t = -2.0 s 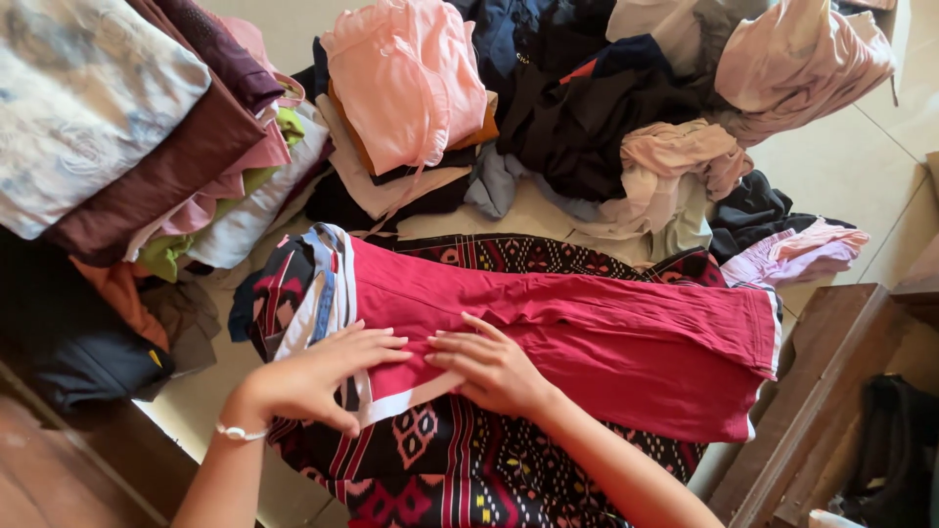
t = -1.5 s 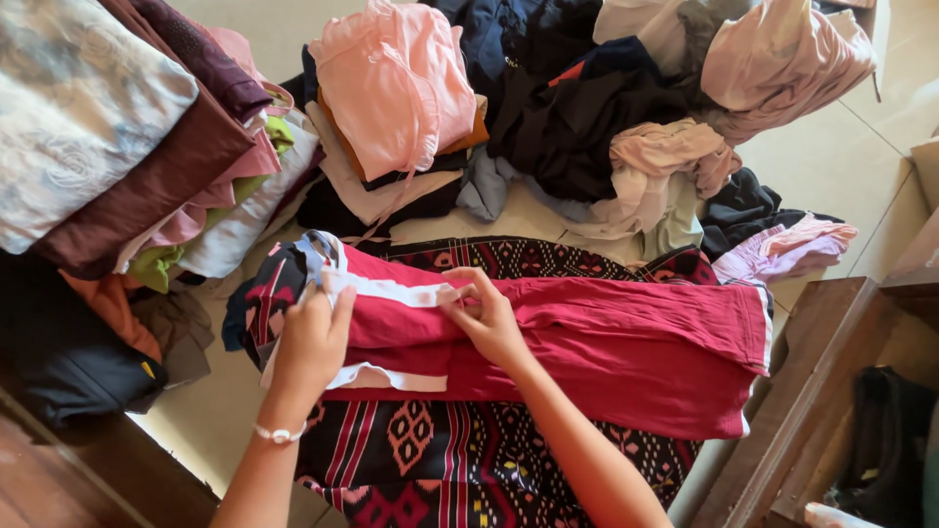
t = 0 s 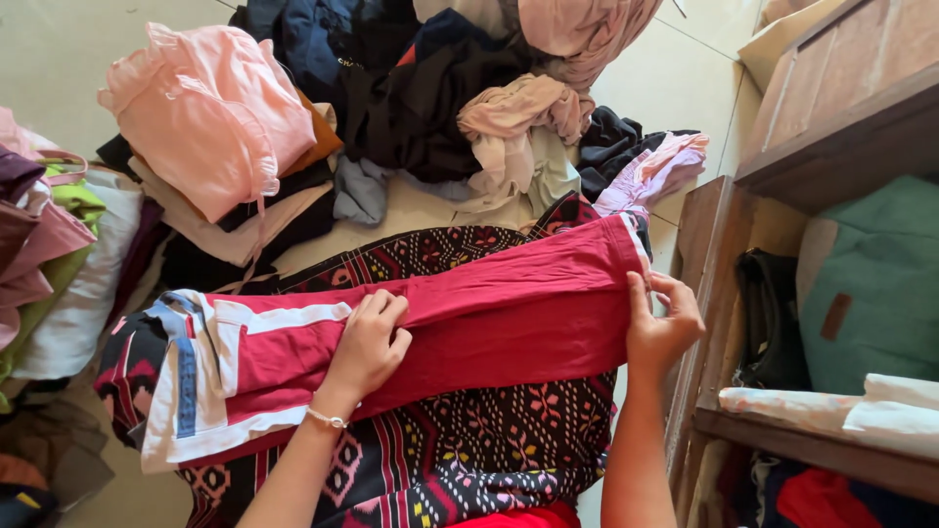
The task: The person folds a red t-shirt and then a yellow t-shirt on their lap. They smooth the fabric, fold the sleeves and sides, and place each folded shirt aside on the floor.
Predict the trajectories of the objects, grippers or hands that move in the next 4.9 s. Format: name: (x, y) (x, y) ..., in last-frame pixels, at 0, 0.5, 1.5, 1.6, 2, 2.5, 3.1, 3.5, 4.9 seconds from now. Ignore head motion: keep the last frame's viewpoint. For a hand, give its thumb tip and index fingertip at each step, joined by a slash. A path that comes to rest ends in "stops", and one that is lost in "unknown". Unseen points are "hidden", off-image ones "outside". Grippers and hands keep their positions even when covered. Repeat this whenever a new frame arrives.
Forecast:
red t-shirt: (418, 330) (418, 331) (300, 358) (303, 355) (309, 347) (229, 396) (255, 442) (260, 438) (258, 429)
left hand: (403, 331)/(402, 322) (452, 336)/(449, 300) (205, 347)/(190, 308) (203, 347)/(185, 312) (240, 362)/(225, 352) (108, 381)/(124, 349) (91, 418)/(64, 436) (58, 435)/(61, 417) (244, 519)/(246, 483)
right hand: (630, 274)/(648, 283) (613, 281)/(631, 292) (394, 345)/(403, 322) (391, 344)/(411, 318) (398, 318)/(395, 314) outside (296, 382)/(268, 402) (227, 297)/(224, 301) (362, 449)/(355, 443)

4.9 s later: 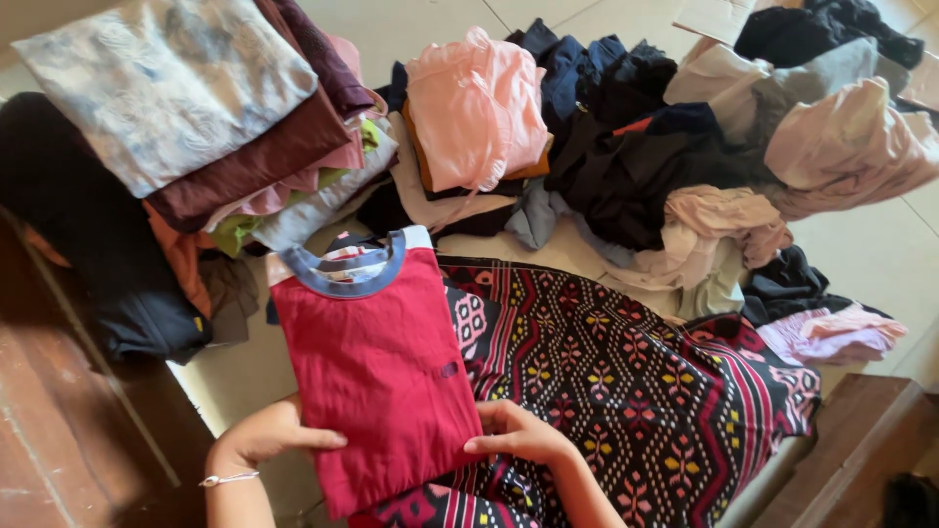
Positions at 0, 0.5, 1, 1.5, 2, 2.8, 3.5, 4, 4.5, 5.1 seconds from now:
red t-shirt: (379, 374) (362, 366) (375, 355) (595, 373) (820, 495) (812, 447) (789, 337) (802, 345) stops
pale green garment: (712, 290) (712, 290) (712, 290) (712, 290) (712, 290) hidden hidden hidden (686, 230) (649, 247)
lilac and pink garment: (829, 336) (829, 336) (829, 336) (829, 336) (829, 336) (772, 278) (711, 294) (730, 295) (717, 199) (620, 191)
crumpled beige garment: (719, 227) (719, 227) (719, 227) (719, 227) (719, 227) (705, 208) (706, 210) (735, 243) stops
small black garment: (785, 286) (785, 286) (785, 286) (785, 286) (785, 286) (792, 253) (734, 281) (734, 281) (754, 261) (767, 201)
left hand: (343, 444)/(351, 412) (312, 374)/(313, 364) (327, 338)/(354, 352) (551, 341)/(566, 323) (803, 415)/(813, 391) (713, 282)/(704, 267) (645, 299)/(627, 277) (622, 297)/(642, 290) (606, 242)/(627, 206) (539, 256)/(541, 214)
right hand: (465, 447)/(457, 436) (474, 364)/(466, 352) (433, 351)/(427, 337) (665, 428)/(655, 417) outside/(893, 524) (870, 457)/(889, 452) (788, 322)/(826, 312) (747, 320)/(782, 290) (760, 205)/(758, 191) (633, 287)/(635, 237)

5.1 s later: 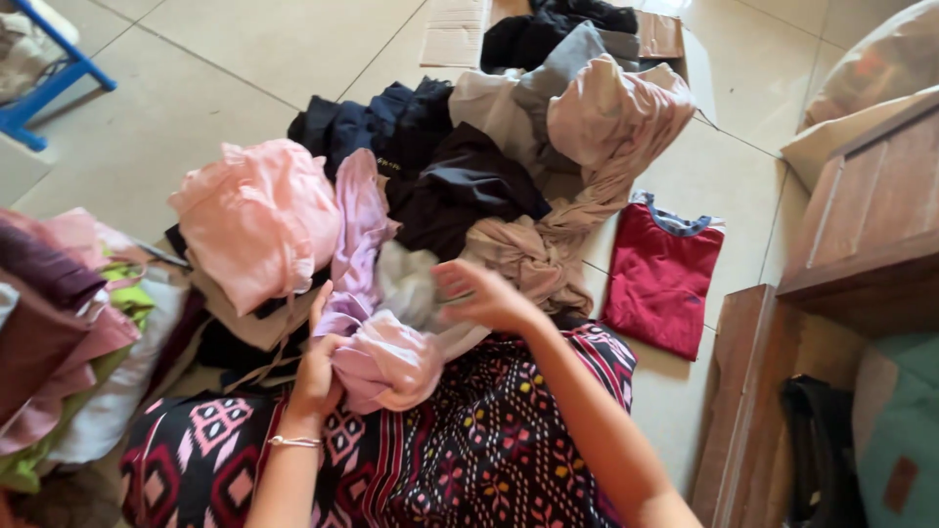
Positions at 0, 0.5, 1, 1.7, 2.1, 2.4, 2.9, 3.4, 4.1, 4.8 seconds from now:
yellow t-shirt: hidden hidden hidden hidden (504, 270) (504, 270) (495, 268) (385, 255) (439, 345) (386, 408)
pale green garment: (408, 286) (412, 295) (380, 283) (353, 249) (231, 364) (331, 338) (312, 331) stops
lilac and pink garment: (357, 249) (345, 205) (345, 205) (345, 205) (345, 205) (345, 205) (345, 205) hidden hidden hidden
crumpled beige garment: (525, 261) (525, 261) (525, 261) (525, 261) (525, 261) (525, 261) (579, 234) (434, 196) (431, 215) (431, 215)
left hand: (343, 329)/(334, 287) (411, 370)/(339, 304) (367, 278)/(337, 255) (231, 292)/(188, 268) (138, 404)/(133, 386) (314, 420)/(317, 379) (484, 354)/(476, 293) (371, 355)/(366, 345) (255, 363)/(184, 315) (313, 378)/(375, 377)
right hand: (453, 313)/(437, 267) (423, 288)/(420, 263) (462, 350)/(481, 275) (583, 156)/(613, 101) (552, 283)/(576, 259) (609, 341)/(610, 344) (520, 271)/(544, 261) (405, 228)/(395, 226) (621, 243)/(602, 237) (505, 342)/(518, 269)

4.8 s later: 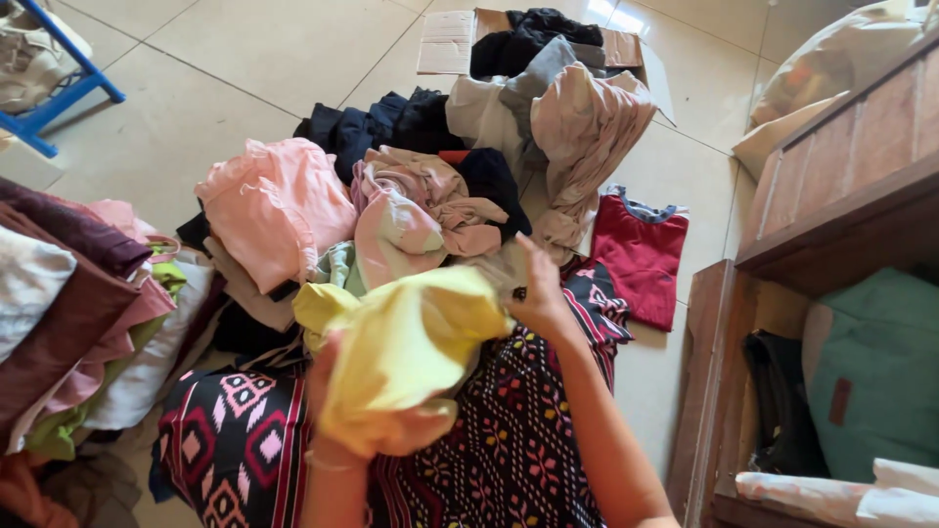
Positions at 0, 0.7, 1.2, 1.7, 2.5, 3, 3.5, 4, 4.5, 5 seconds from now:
yellow t-shirt: (403, 352) (475, 370) (426, 332) (432, 331) (480, 351) (490, 345) (457, 356) (504, 361) (498, 365) (525, 392)
left hand: (343, 319)/(396, 318) (258, 259)/(271, 258) (500, 360)/(484, 325) (530, 341)/(517, 341) (350, 325)/(354, 299) (361, 264)/(355, 269) (490, 367)/(480, 366) (306, 335)/(313, 336) (475, 386)/(463, 370) (424, 327)/(450, 332)
right hand: (503, 299)/(512, 234) (556, 323)/(542, 304) (568, 312)/(571, 262) (538, 305)/(551, 272) (633, 312)/(622, 299) (622, 331)/(626, 311) (534, 367)/(537, 360) (707, 396)/(709, 387) (564, 408)/(581, 402) (644, 401)/(631, 368)

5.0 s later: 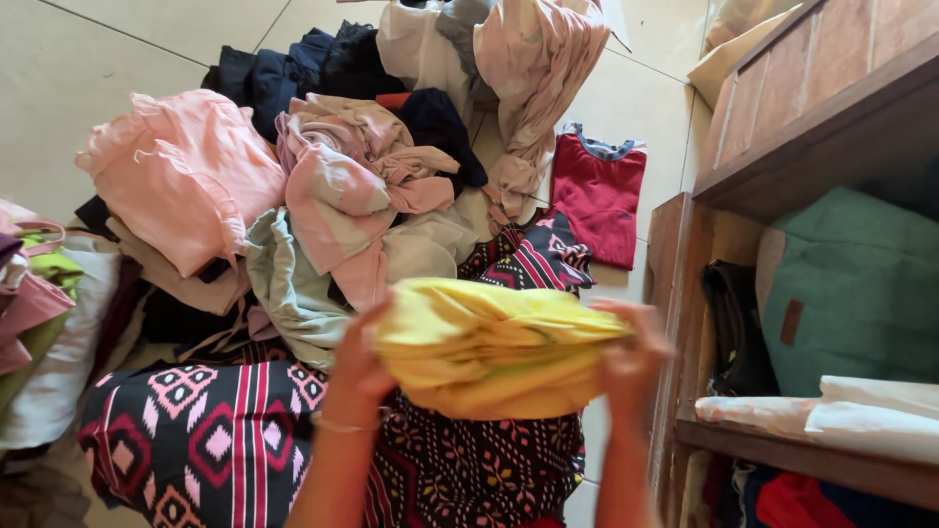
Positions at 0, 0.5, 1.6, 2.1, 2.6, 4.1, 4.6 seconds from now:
left hand: (380, 293)/(409, 295) (445, 317)/(423, 293) (321, 322)/(328, 317) (469, 380)/(432, 316) (483, 348)/(483, 348) (468, 372)/(435, 312) (412, 367)/(394, 349)
right hand: (610, 346)/(596, 314) (576, 352)/(579, 309) (592, 352)/(572, 339) (477, 357)/(481, 339) (521, 345)/(516, 350) (491, 454)/(474, 412) (576, 315)/(569, 314)

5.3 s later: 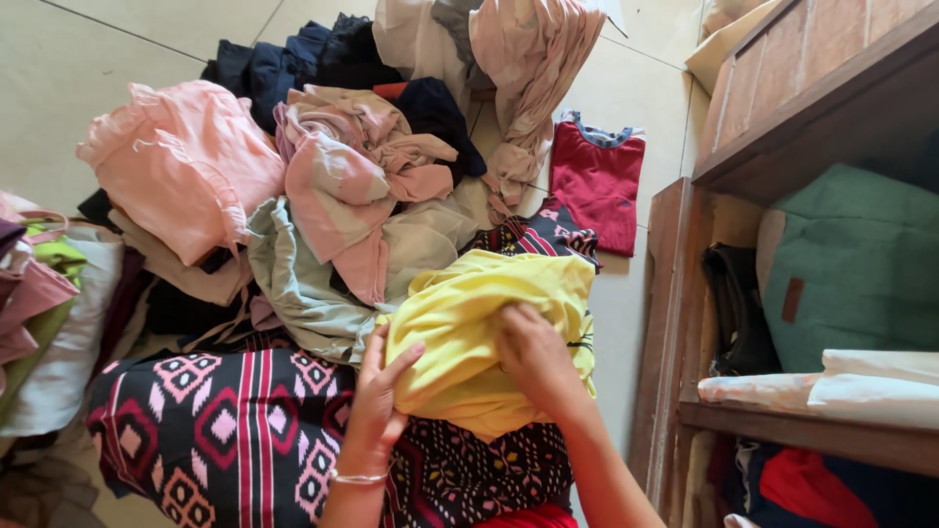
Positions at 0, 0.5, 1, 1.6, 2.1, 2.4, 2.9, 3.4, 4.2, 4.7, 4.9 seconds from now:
yellow t-shirt: (491, 340) (490, 340) (485, 345) (359, 382) (350, 366) (259, 232) (420, 294) (414, 274) (436, 289) (411, 290) (415, 288)
left hand: (419, 346)/(400, 323) (424, 364)/(367, 306) (408, 338)/(386, 302) (89, 410)/(103, 414) outside/(16, 420) outside (209, 390)/(220, 380) (197, 371)/(231, 355) (230, 354)/(218, 404) (253, 361)/(240, 389) (246, 362)/(237, 374)
right hand: (496, 342)/(495, 326) (494, 319)/(495, 298) (518, 300)/(518, 272) (525, 296)/(516, 250) (453, 275)/(452, 260) (525, 69)/(537, 68) (618, 314)/(614, 297) (622, 247)/(621, 248) (697, 265)/(719, 262) (515, 290)/(513, 269) (369, 371)/(345, 357)

